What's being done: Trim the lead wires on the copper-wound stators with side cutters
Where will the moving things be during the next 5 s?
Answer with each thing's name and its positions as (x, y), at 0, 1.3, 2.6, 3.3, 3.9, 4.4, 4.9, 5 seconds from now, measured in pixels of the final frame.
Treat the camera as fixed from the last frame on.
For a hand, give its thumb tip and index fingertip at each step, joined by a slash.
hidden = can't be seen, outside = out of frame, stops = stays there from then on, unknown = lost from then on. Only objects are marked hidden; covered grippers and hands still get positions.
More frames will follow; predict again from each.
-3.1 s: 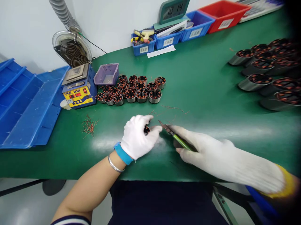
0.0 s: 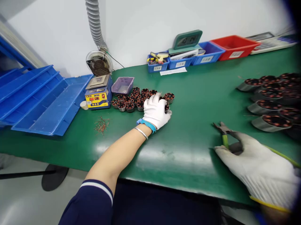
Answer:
copper-wound stator: (165, 108) (159, 139) (156, 138) (155, 135) (157, 139) stops
left hand: (169, 111)/(165, 105) (169, 150)/(159, 120) (166, 147)/(162, 132) (165, 147)/(160, 131) (164, 143)/(163, 139) stops
right hand: (213, 141)/(221, 134) (168, 138)/(168, 135) (163, 144)/(166, 146) (165, 137)/(166, 144) (167, 146)/(170, 151) (165, 142)/(167, 141) (162, 138)/(168, 148) (162, 140)/(168, 149)

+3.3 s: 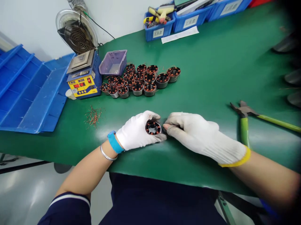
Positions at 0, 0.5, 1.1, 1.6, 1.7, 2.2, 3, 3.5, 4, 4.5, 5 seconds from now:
copper-wound stator: (153, 128) (157, 131) (157, 131) (156, 132) (156, 132) (159, 133) (157, 129) (160, 124) (167, 141) (162, 125) (164, 138)
left hand: (166, 138)/(159, 119) (164, 133)/(164, 129) (162, 133)/(163, 128) (165, 133)/(164, 128) (164, 134)/(163, 129) (163, 134)/(164, 131) (155, 113)/(153, 111) (165, 139)/(155, 116) (180, 171)/(155, 160) (170, 139)/(164, 119) (159, 116)/(166, 148)
right hand: (167, 126)/(168, 133) (168, 136)/(171, 140) (166, 132)/(168, 128) (162, 128)/(169, 138) (162, 131)/(170, 140) (165, 142)/(167, 139) (165, 131)/(168, 140) (172, 131)/(174, 144) (178, 135)/(177, 146) (174, 133)/(179, 147) (178, 140)/(184, 151)

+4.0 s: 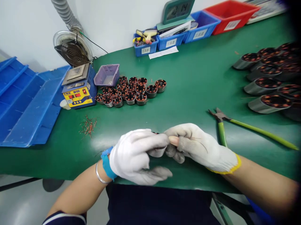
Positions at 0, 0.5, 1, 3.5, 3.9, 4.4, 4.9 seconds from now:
green-handled side cutters: (227, 122) (227, 122) (227, 122) hidden (170, 150) (167, 148) (165, 149)
copper-wound stator: (158, 148) (152, 133) (155, 144) (139, 131) (139, 132) (139, 132) (131, 139)
left hand: (170, 174)/(148, 167) (159, 146)/(154, 127) (149, 125)/(159, 154) (146, 130)/(145, 133) (145, 132)/(145, 133) (144, 132)/(144, 134) (128, 112)/(125, 114)
right hand: (166, 141)/(167, 151) (162, 140)/(169, 152) (165, 146)/(173, 155) unknown

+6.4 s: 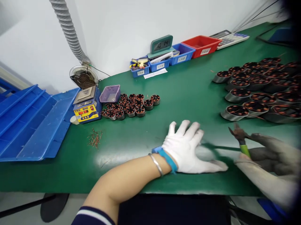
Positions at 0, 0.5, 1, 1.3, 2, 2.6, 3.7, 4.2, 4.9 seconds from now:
copper-wound stator: (140, 112) (140, 112) (140, 112) (143, 112) (144, 148) (144, 148) (142, 147) stops
left hand: (221, 164)/(201, 129) (176, 135)/(154, 118) (164, 144)/(149, 122) (147, 116)/(143, 114) (154, 151)/(137, 129) (155, 154)/(136, 124) (150, 156)/(141, 126) (150, 155)/(143, 127) (148, 157)/(143, 129)

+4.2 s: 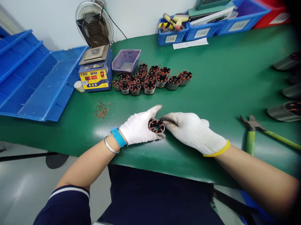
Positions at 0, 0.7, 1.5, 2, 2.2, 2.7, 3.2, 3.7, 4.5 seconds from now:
copper-wound stator: (157, 127) (155, 127) (161, 129) (163, 130) (163, 131) (160, 129) (170, 128) (176, 139) (172, 140)
left hand: (164, 137)/(161, 106) (161, 138)/(160, 108) (163, 131)/(165, 127) (164, 132)/(165, 129) (166, 132)/(164, 129) (167, 143)/(169, 121) (178, 138)/(167, 126) (165, 122)/(166, 141) (175, 156)/(177, 129)
right hand: (166, 121)/(162, 121) (166, 139)/(166, 118) (171, 132)/(168, 134) (176, 134)/(167, 118) (167, 134)/(170, 137) (166, 130)/(170, 136) (177, 135)/(180, 143) (187, 140)/(194, 148) (186, 141)/(190, 149)

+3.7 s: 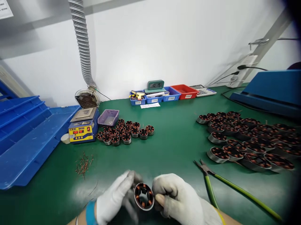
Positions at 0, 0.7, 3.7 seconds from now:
green-handled side cutters: (213, 177) (213, 177) (157, 194)
copper-wound stator: (144, 196) (143, 198) (125, 172)
left hand: (133, 178)/(141, 199) (149, 220)/(147, 183) (132, 171)/(132, 173)
right hand: (151, 197)/(163, 205) (150, 198)/(162, 207) (159, 208)/(147, 185)

